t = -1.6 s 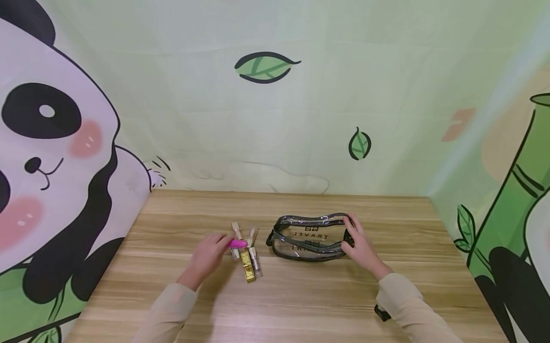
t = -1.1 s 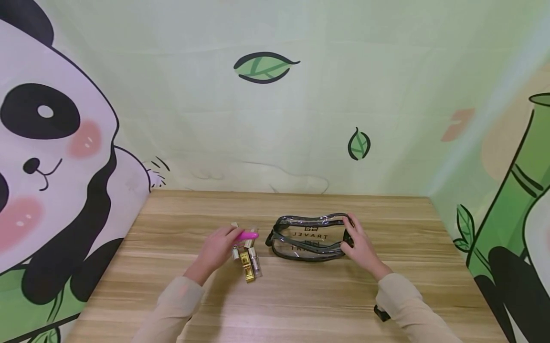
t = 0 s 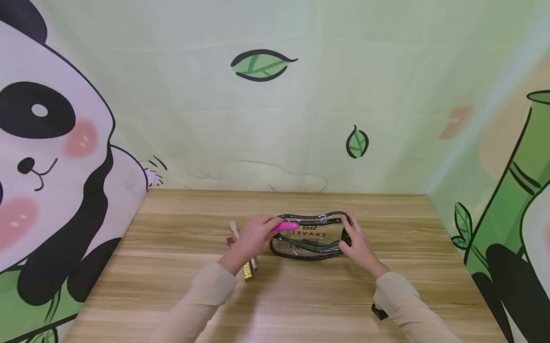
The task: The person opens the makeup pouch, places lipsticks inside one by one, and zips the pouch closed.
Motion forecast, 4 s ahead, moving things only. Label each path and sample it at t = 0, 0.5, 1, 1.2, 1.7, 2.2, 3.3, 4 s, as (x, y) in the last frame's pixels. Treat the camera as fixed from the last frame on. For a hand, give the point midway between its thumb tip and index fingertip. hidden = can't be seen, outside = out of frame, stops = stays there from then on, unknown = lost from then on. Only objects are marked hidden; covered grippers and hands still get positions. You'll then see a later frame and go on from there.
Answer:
bright pink lipstick tube: (286, 227) (301, 228) (309, 231) (311, 232) (316, 234) (308, 238) (309, 242) (313, 244)
left hand: (278, 221) (290, 222) (296, 225) (298, 227) (300, 227) (300, 229) stops

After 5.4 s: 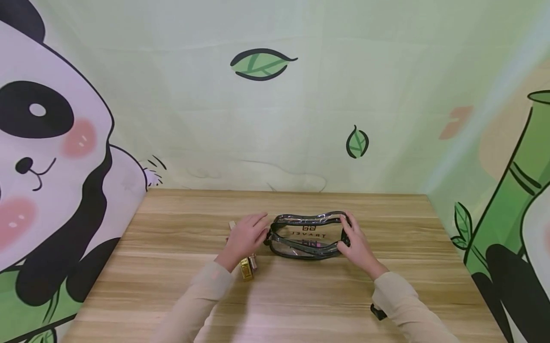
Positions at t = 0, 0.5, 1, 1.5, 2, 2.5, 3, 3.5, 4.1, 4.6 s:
dark red lip gloss with silver cap: hidden hidden hidden (232, 249) (229, 247) (223, 245) (222, 246) (220, 243) (231, 230) (243, 222)
left hand: (267, 219) (246, 225) (239, 234) (237, 241) (232, 244) (225, 244) (222, 245) (217, 242) (226, 230) (237, 223)

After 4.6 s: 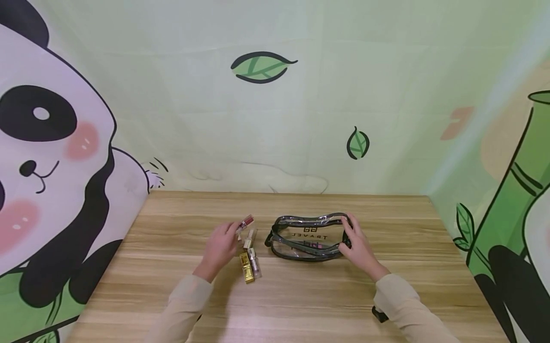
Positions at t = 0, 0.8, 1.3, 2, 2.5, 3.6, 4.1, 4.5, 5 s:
dark red lip gloss with silver cap: (244, 224) (273, 221) (287, 225) (306, 230) (311, 232) (313, 239) hidden hidden hidden
left hand: (239, 224) (264, 221) (277, 222) (291, 225) (297, 228) stops

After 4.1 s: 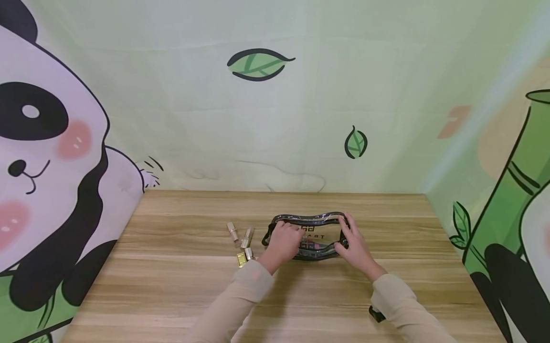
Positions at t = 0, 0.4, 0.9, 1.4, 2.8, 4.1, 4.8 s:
left hand: (295, 232) (295, 232) (295, 230) (292, 228) (245, 223) (231, 236) (224, 237)

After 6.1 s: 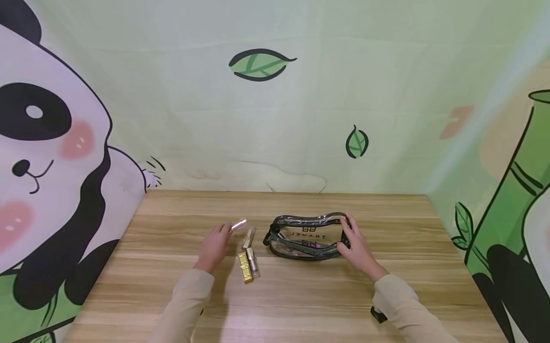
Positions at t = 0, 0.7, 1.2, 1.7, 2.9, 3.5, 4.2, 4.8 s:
pink lip gloss with cream cap: (237, 226) (253, 217) (271, 215) (290, 220) (310, 231) (312, 234) hidden hidden
left hand: (231, 225) (247, 216) (264, 212) (280, 217) (295, 226) (296, 227) stops

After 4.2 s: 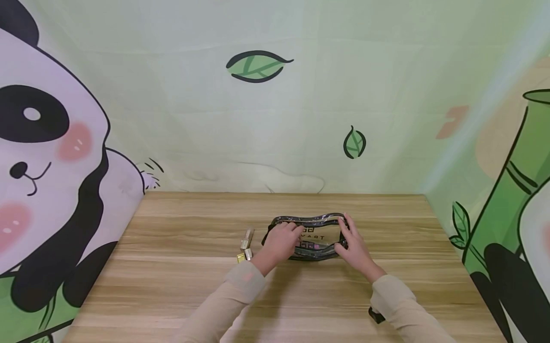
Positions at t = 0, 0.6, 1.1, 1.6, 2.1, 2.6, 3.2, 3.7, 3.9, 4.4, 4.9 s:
left hand: (296, 229) (294, 231) (293, 230) (294, 231) (290, 229) (278, 222) (258, 222) (250, 227) (249, 228) (245, 232) (243, 237)

